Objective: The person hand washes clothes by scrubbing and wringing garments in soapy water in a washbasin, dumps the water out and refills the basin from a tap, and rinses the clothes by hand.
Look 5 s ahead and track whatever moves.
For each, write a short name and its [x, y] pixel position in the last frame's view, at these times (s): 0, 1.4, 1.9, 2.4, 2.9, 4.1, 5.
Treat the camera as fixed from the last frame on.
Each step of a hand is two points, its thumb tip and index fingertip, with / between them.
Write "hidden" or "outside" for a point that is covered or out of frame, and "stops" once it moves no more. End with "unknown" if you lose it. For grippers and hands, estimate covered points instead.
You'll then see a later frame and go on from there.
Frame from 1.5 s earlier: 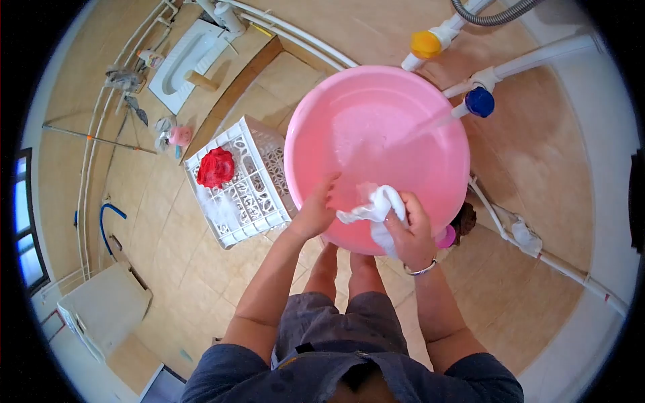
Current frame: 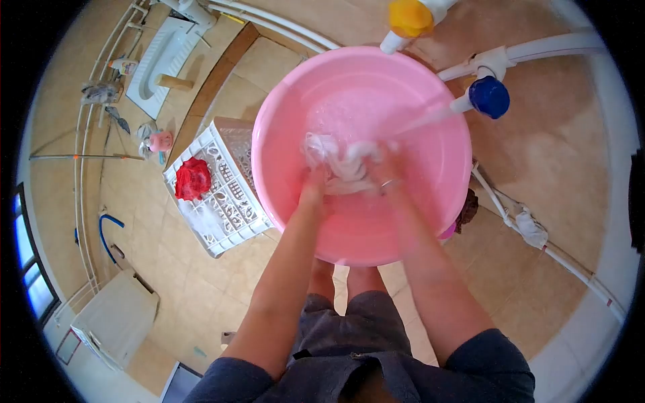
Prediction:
white garment: [345, 165] [362, 171] [368, 181] [371, 201] [380, 179] [362, 171] [356, 175]
left hand: [332, 169]/[329, 169] [327, 168]/[322, 164] [355, 165]/[368, 167] [393, 185]/[401, 188] [363, 171]/[372, 169] [343, 167]/[341, 162] [332, 178]/[316, 168]
right hand: [370, 154]/[384, 141] [374, 147]/[388, 136] [369, 204]/[376, 166] [378, 238]/[367, 237] [384, 163]/[384, 159] [380, 131]/[387, 133] [380, 149]/[392, 140]

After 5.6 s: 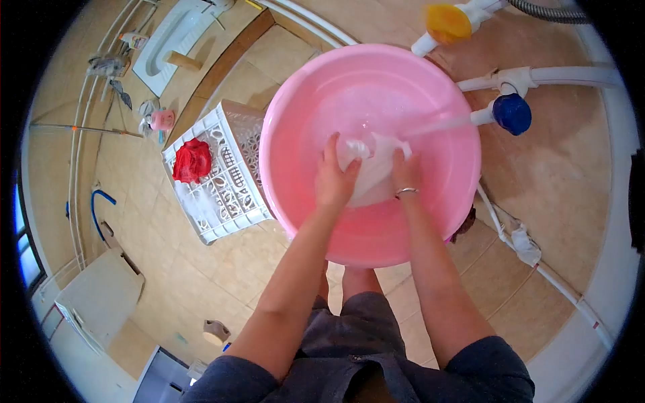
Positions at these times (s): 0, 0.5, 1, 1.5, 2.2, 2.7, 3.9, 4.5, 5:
white garment: [371, 169] [339, 162] [366, 174] [368, 183] [358, 153] [353, 152] [366, 174] [363, 200] [378, 228]
left hand: [351, 160]/[333, 136] [341, 158]/[353, 161] [342, 179]/[322, 174] [361, 156]/[360, 154] [333, 163]/[325, 155] [334, 168]/[319, 156] [342, 162]/[339, 162] [334, 158]/[364, 157] [392, 177]/[402, 192]
right hand: [400, 148]/[403, 154] [344, 162]/[353, 156] [385, 155]/[395, 144] [383, 144]/[381, 151] [409, 151]/[414, 143] [497, 117]/[512, 90] [388, 146]/[396, 135] [387, 198]/[383, 196] [356, 257]/[361, 255]

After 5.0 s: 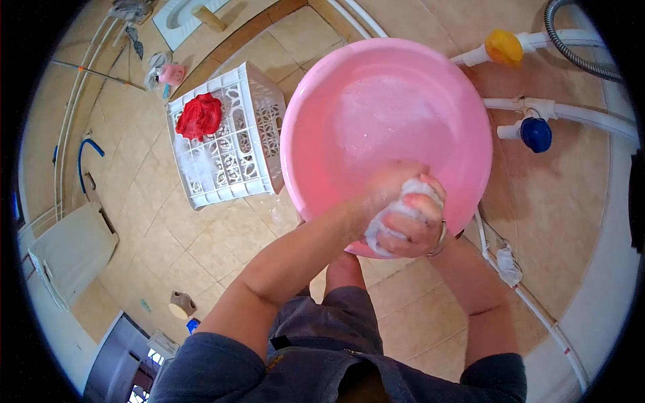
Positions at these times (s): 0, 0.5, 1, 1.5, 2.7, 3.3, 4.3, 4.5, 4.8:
white garment: [401, 214] [377, 146] [359, 155] [370, 145] [374, 158] [379, 166] [381, 149] [391, 156] [391, 154]
left hand: [420, 167]/[427, 184] [349, 149]/[344, 133] [352, 139]/[364, 140] [357, 149]/[340, 125] [353, 146]/[342, 141] [351, 136]/[336, 118] [359, 152]/[362, 142] [347, 153]/[347, 143] [352, 134]/[351, 129]
right hand: [375, 239]/[383, 237] [407, 151]/[417, 152] [367, 154]/[370, 159] [376, 134]/[390, 111] [400, 146]/[407, 140] [407, 151]/[410, 161] [396, 194]/[406, 185] [450, 170]/[453, 170] [438, 186]/[444, 173]

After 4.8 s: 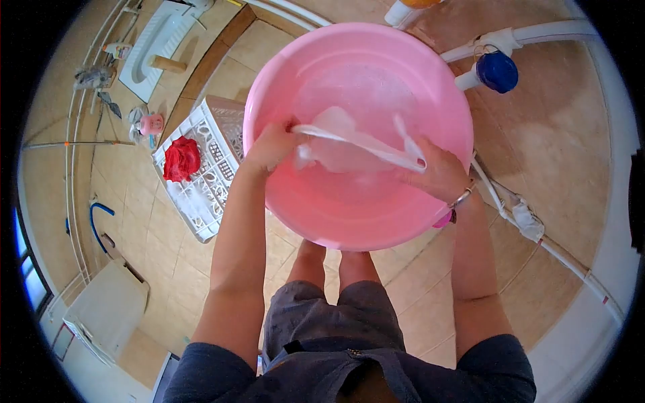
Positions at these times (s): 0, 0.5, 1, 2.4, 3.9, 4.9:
white garment: [353, 144] [370, 113] [359, 164] [347, 160] [469, 21] [462, 16]
left hand: [309, 136]/[308, 131] [331, 124]/[328, 106] [335, 158]/[334, 151] [343, 115]/[341, 123] outside [425, 202]/[428, 187]
right hand: [412, 162]/[415, 146] [412, 144]/[416, 122] [391, 161]/[387, 158] [343, 125]/[354, 121] [527, 74]/[511, 64] [457, 210]/[466, 204]

